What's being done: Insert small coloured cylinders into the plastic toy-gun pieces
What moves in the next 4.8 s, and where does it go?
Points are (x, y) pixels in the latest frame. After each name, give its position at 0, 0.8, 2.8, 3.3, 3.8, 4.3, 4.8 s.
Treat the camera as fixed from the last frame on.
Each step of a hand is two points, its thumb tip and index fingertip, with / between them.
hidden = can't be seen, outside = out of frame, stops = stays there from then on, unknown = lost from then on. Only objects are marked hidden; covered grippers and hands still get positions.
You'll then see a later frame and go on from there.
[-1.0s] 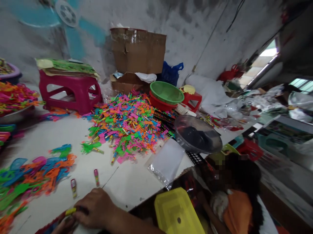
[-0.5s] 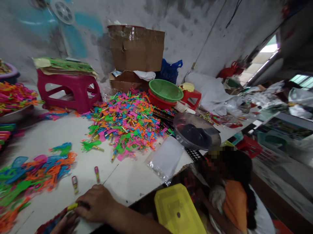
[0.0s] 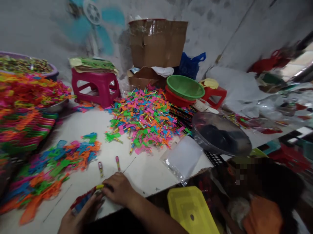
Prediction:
bundle of small coloured cylinders: (86, 198) (81, 202) hidden hidden hidden (72, 206) (87, 201)
bunch of orange and blue toy-gun pieces: (89, 151) (89, 151) (86, 151) (93, 150) (107, 163) (116, 167) (114, 175)
left hand: (98, 196)/(97, 191) (92, 195)/(93, 193) unknown
right hand: (102, 191)/(102, 185) (96, 200)/(91, 198) (78, 167)/(82, 154) (88, 164)/(94, 152) (121, 173)/(115, 169) (117, 171)/(118, 167) (114, 182)/(114, 178)

